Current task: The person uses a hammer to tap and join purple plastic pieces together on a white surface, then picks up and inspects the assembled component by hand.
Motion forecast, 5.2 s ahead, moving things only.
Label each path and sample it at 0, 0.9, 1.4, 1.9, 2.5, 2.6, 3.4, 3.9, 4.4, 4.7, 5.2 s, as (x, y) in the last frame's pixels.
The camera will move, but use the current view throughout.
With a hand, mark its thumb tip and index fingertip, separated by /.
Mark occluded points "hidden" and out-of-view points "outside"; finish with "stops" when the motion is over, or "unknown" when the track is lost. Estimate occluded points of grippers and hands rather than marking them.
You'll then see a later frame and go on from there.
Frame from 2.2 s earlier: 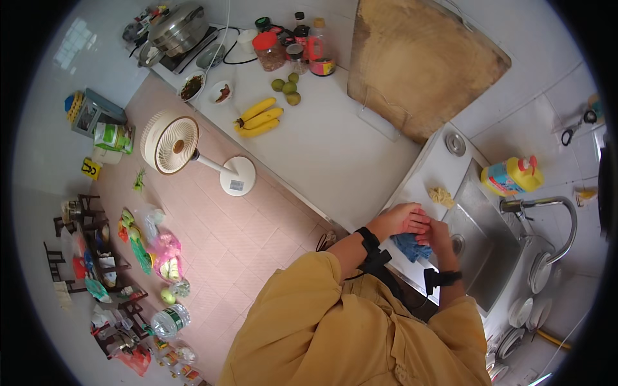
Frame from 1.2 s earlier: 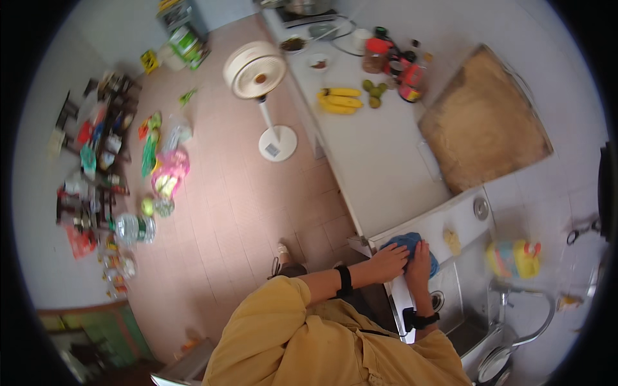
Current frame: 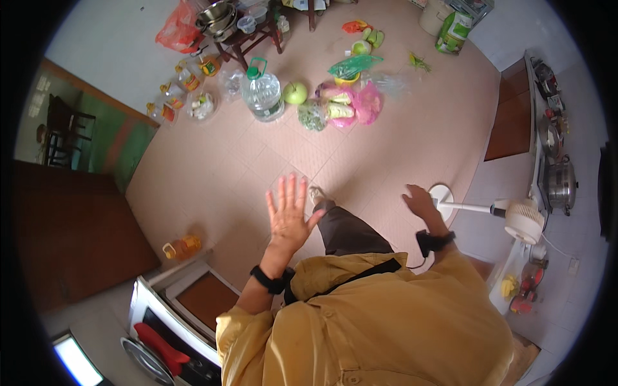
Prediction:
left hand: (324, 212)/(302, 179) (141, 164)/(130, 156) (97, 169)/(96, 171) (88, 171)/(89, 174) (95, 168)/(100, 172) (92, 165)/(97, 169) (81, 134)/(84, 139) (77, 123)/(79, 127) (75, 112)/(76, 116) (78, 98)/(79, 102) (81, 83)/(83, 86)
right hand: (404, 196)/(408, 186) (161, 129)/(149, 120) (108, 125)/(101, 123) (92, 130)/(93, 129) (102, 111)/(107, 109) (102, 109)/(106, 107) (97, 85)/(100, 85) (101, 68)/(103, 67) (99, 60)/(102, 59) (96, 60)/(98, 59) (91, 63)/(94, 64)

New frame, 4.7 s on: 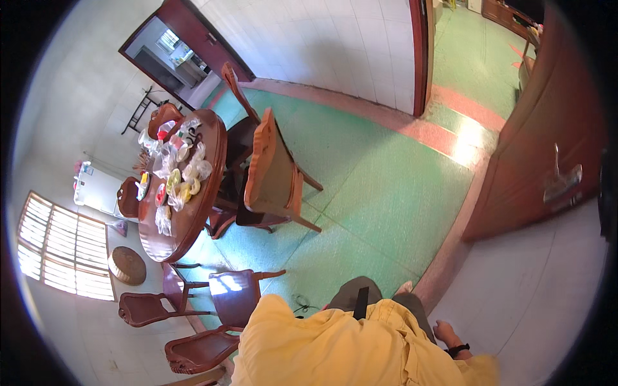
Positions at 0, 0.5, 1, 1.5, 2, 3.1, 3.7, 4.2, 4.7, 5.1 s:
left hand: (317, 299)/(312, 298) (390, 231)/(385, 234) (423, 178)/(415, 182) (454, 95)/(459, 103) (462, 81)/(461, 86) (474, 28)/(472, 28) (474, 17)/(473, 17) (469, 13)/(470, 16) (458, 5)/(457, 8) (457, 4)/(458, 6)
right hand: (429, 330)/(434, 325) (454, 250)/(456, 241) (486, 186)/(486, 185) (494, 131)/(493, 133) (499, 90)/(501, 94) (500, 36)/(505, 41) (500, 26)/(500, 30) (486, 14)/(488, 18) (493, 13)/(494, 15) (485, 2)/(486, 3)

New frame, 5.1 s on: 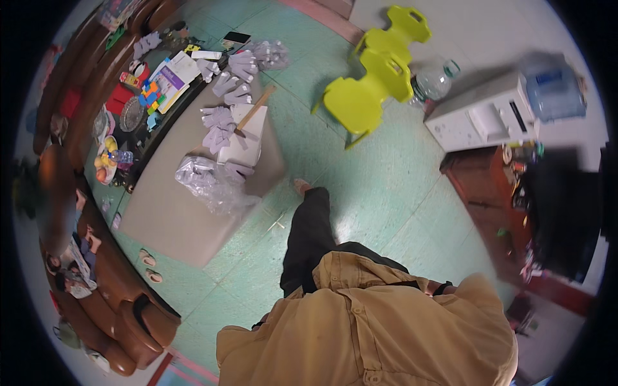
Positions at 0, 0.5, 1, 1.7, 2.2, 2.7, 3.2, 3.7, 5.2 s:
lime green plastic chair: (359, 100) (359, 100) (368, 65) (373, 94) (376, 106) (381, 114) (360, 61) hidden hidden
left hand: (279, 298)/(277, 301) (277, 226)/(277, 233) (314, 206)/(319, 214) (379, 186)/(387, 190) (394, 179)/(401, 183) (389, 173)/(395, 175) (378, 169)/(384, 171) (321, 193)/(321, 195) (257, 140)/(246, 148)
right hand: (422, 300)/(422, 298) (441, 156)/(447, 156) (346, 43)/(357, 52) (361, 40)/(367, 36) (358, 32)/(360, 29) (341, 59)/(343, 56) (331, 65)/(333, 62) (250, 97)/(248, 99) (255, 123)/(262, 119)

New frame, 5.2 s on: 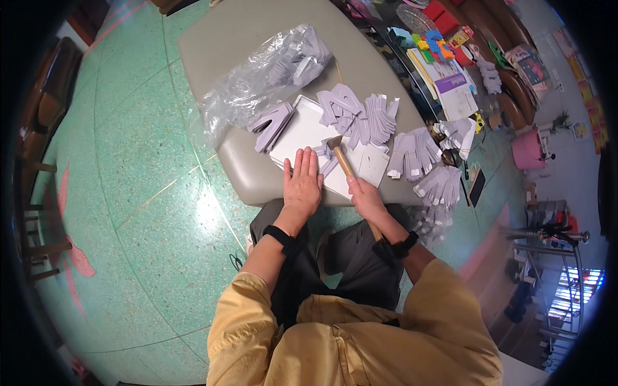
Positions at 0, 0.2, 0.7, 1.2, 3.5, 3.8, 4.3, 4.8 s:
wooden-handled hammer: (348, 172) (347, 178) (350, 178) (358, 176) (339, 177) (352, 174) (352, 175) (344, 186)
right hand: (350, 178)/(352, 192) (350, 183)/(349, 196) (351, 181)/(351, 199) (359, 182)/(355, 202) (340, 193)/(345, 203) (356, 190)/(358, 201) (355, 195)/(360, 204) (352, 209)/(357, 213)

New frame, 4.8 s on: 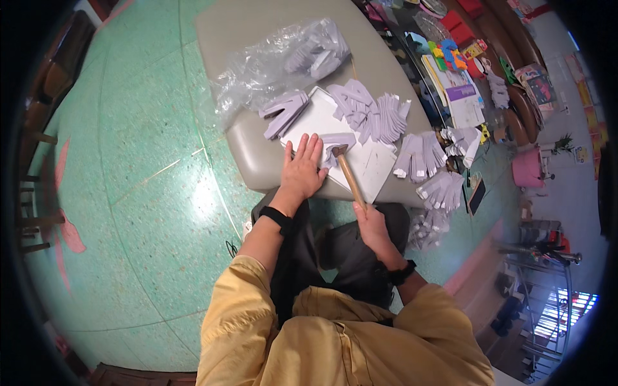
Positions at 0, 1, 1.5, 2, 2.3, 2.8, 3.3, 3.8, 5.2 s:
wooden-handled hammer: (351, 180) (367, 167) (364, 170) (350, 167) (347, 165) (358, 175) (352, 186) (354, 186) (363, 166)
right hand: (356, 204)/(360, 210) (362, 189)/(363, 200) (362, 191)/(363, 205) (352, 183)/(354, 195) (349, 185)/(351, 198) (359, 192)/(361, 205) (356, 207)/(360, 212) (354, 210)/(357, 219) (360, 187)/(362, 198)

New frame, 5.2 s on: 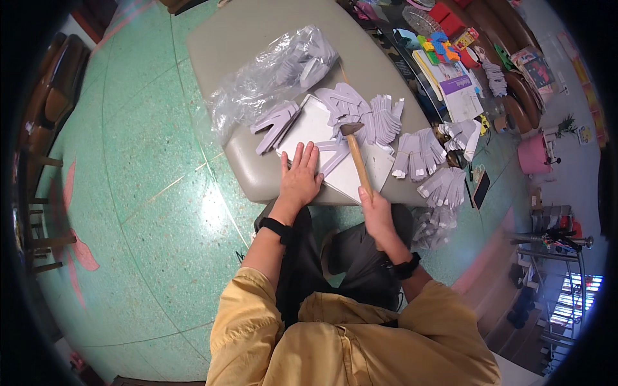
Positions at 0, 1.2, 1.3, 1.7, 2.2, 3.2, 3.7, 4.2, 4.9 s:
wooden-handled hammer: (361, 169) (374, 182) (377, 185) (378, 193) (375, 198) (373, 201) (387, 199) (360, 176) (350, 174)
purple V-shaped piece: (334, 152) (339, 154) (337, 161) (332, 156) (335, 144) (359, 110) stops
purple V-shaped piece: (274, 122) (274, 122) (274, 122) (274, 122) (274, 122) (282, 140) (316, 144) (330, 151) hidden
left hand: (321, 175)/(315, 146) (325, 156)/(322, 145) (324, 157)/(320, 150) (318, 160)/(316, 157) (322, 149)/(321, 145) (276, 151)/(270, 146) (309, 156)/(302, 150) (318, 164)/(315, 141) unknown
right hand: (360, 189)/(363, 201) (370, 201)/(369, 218) (376, 203)/(374, 220) (377, 208)/(376, 226) (374, 214)/(373, 231) (371, 215)/(371, 231) (374, 217)/(371, 222) (358, 191)/(362, 200) (348, 189)/(357, 190)

